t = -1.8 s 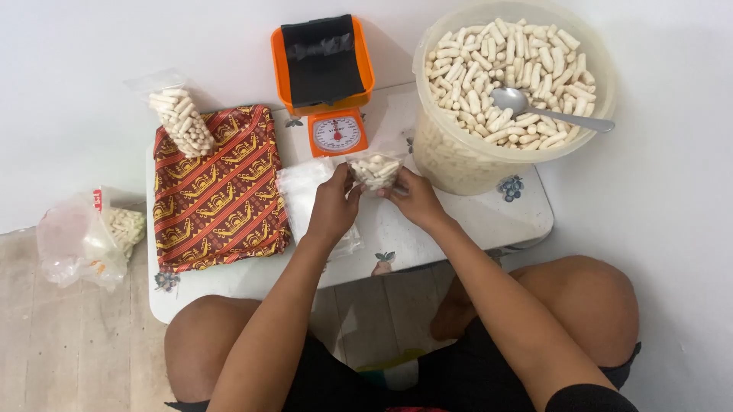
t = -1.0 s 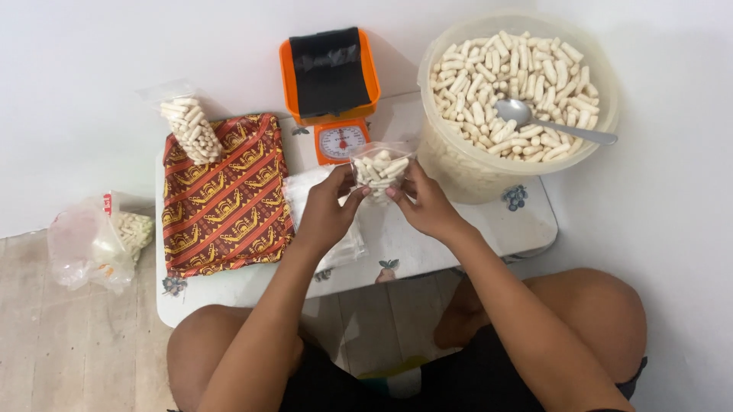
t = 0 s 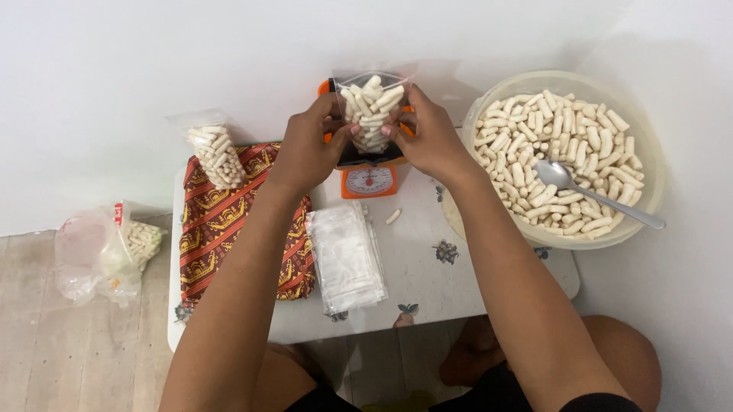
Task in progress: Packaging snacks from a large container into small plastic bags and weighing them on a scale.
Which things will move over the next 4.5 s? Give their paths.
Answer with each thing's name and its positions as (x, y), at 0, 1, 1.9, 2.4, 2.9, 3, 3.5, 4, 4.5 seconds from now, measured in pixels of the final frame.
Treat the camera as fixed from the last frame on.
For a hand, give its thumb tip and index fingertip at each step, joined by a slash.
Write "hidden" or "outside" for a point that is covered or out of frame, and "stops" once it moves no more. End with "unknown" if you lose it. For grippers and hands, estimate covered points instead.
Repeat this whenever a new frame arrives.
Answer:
small clear zip bag of snacks: (372, 111) (377, 115) (374, 120) (374, 120) (374, 120) (374, 120) (372, 116) (419, 137) (430, 243)
left hand: (358, 127)/(353, 107) (365, 144)/(341, 88) (350, 238)/(316, 198) (345, 244)/(319, 210) (342, 215)/(311, 178) (345, 196)/(312, 158) (359, 114)/(353, 86) (400, 144)/(400, 119) (412, 245)/(418, 228)
right hand: (379, 129)/(383, 101) (393, 129)/(406, 82) (428, 240)/(434, 214) (426, 247)/(431, 223) (414, 215)/(426, 185) (412, 191)/(423, 157) (384, 107)/(386, 99) (443, 148)/(437, 117) (452, 244)/(439, 230)

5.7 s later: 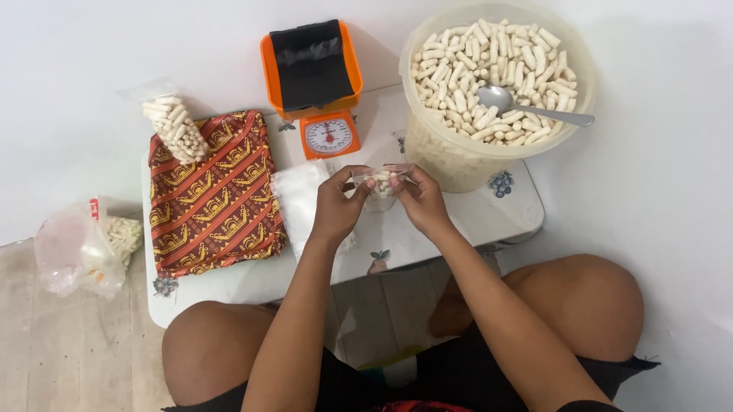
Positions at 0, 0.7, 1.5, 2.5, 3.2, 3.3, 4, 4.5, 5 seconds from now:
small clear zip bag of snacks: (380, 187) (377, 190) (376, 189) (377, 189) (370, 187) (368, 186) (358, 154) (360, 168) (361, 170)
left hand: (374, 180)/(374, 170) (369, 183)/(372, 162) (380, 186)/(359, 147) (377, 184)/(361, 156) (396, 204)/(337, 165) (398, 199)/(339, 164) (382, 188)/(342, 122) (389, 203)/(345, 136) (389, 202)/(345, 136)
right hand: (390, 179)/(388, 169) (385, 174)/(383, 169) (383, 172)/(382, 172) (382, 174)/(380, 173) (387, 175)/(379, 166) (378, 185)/(373, 170) (560, 111)/(582, 136) (532, 87)/(535, 78) (545, 75)/(531, 110)

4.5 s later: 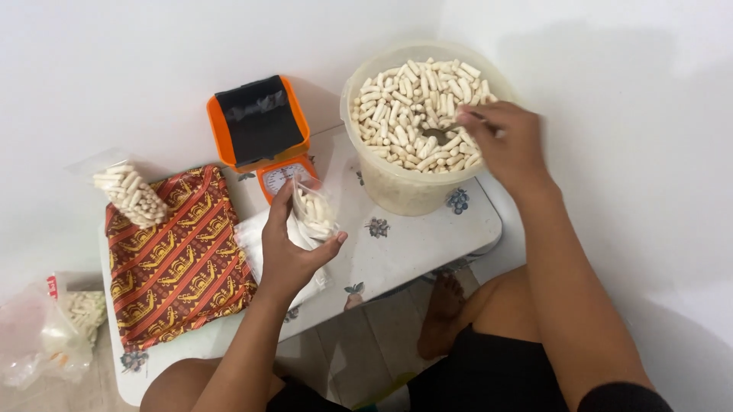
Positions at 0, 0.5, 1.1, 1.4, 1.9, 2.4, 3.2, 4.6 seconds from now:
small clear zip bag of snacks: (314, 211) (315, 212) (321, 212) (321, 211) (324, 211) (326, 211) stops
metal spoon: (458, 126) (460, 122) (479, 111) (483, 109) (480, 107) (471, 113) (440, 124) (364, 198)
left hand: (346, 240)/(294, 182) (346, 239)/(295, 182) (350, 239)/(301, 183) (349, 239)/(300, 183) (351, 238)/(304, 181) (353, 238)/(304, 180) (360, 236)/(316, 182) (361, 224)/(308, 174)
right hand: (458, 115)/(459, 107) (466, 104)/(462, 134) (524, 84)/(496, 103) (528, 86)/(500, 99) (522, 87)/(496, 98) (514, 89)/(488, 102) (490, 95)/(459, 108) (384, 197)/(379, 202)

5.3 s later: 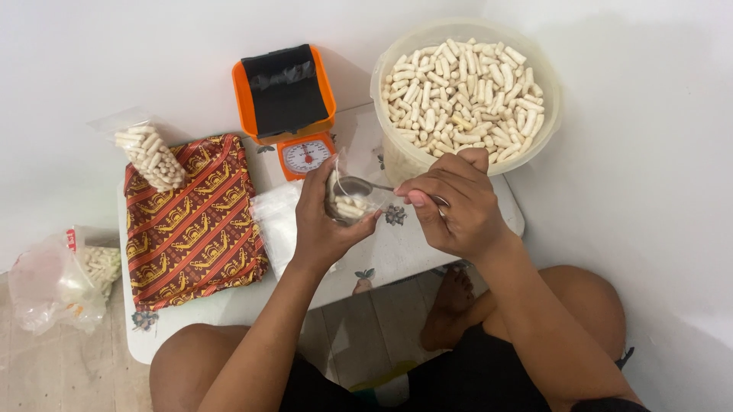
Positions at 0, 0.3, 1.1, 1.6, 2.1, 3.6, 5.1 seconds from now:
metal spoon: (387, 189) (408, 178) (517, 91) (505, 104) (511, 103) (392, 187) (492, 121)
right hand: (413, 190)/(401, 195) (449, 185)/(426, 184) (540, 86)/(519, 87) (551, 77)/(520, 95) (563, 78)/(530, 93) (423, 198)/(409, 198) (531, 91)/(507, 110)

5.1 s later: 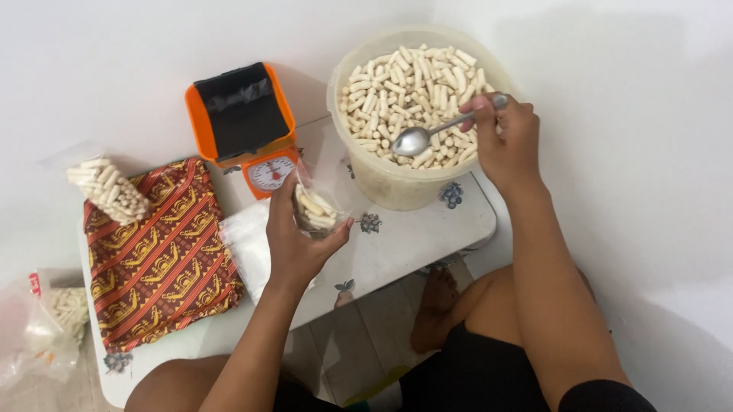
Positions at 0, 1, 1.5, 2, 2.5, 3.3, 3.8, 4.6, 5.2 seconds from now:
metal spoon: (447, 125) (460, 105) (460, 104) (421, 127) (357, 176) (464, 105) (456, 121) (450, 126) (450, 126)
left hand: (348, 221)/(294, 170) (347, 224)/(294, 174) (348, 223)/(294, 173) (352, 224)/(302, 174) (353, 222)/(297, 172) (345, 220)/(289, 179) (349, 228)/(297, 201) (292, 232)/(301, 211) (287, 224)/(298, 218)
right hand: (479, 93)/(460, 113) (493, 78)/(469, 96) (502, 76)/(475, 93) (461, 87)/(435, 108) (359, 165)/(363, 177) (497, 87)/(478, 90) (484, 112)/(514, 148) (339, 215)/(326, 199) (331, 200)/(316, 187)

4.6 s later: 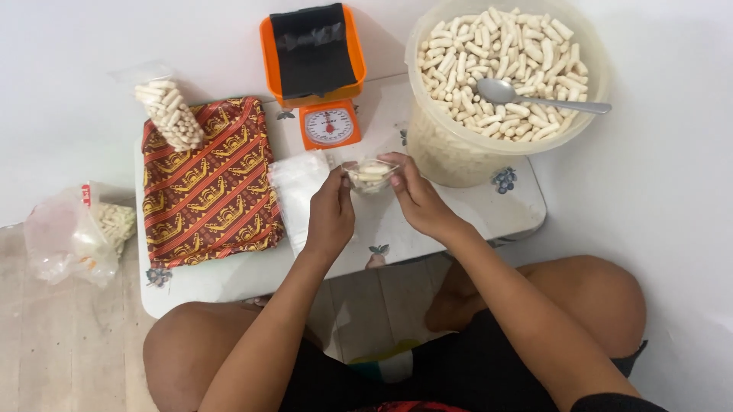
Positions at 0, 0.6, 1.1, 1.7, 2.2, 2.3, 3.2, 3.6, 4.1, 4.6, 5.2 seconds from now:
left hand: (344, 184)/(355, 164) (338, 176)/(349, 173) (338, 174)/(344, 168) (340, 181)/(343, 173) (358, 168)/(354, 155) (356, 166)/(355, 156) (354, 162)/(354, 146) (359, 165)/(343, 126) (362, 165)/(344, 131) (354, 158)/(344, 138) (353, 167)/(331, 128)
right hand: (395, 174)/(383, 157) (388, 159)/(372, 144) (390, 158)/(389, 155) (387, 168)/(385, 161) (368, 162)/(366, 150) (368, 163)/(366, 152) (371, 155)/(368, 153) (371, 154)/(371, 154) (374, 151)/(374, 152) (374, 157)/(373, 148) (370, 161)/(372, 144)

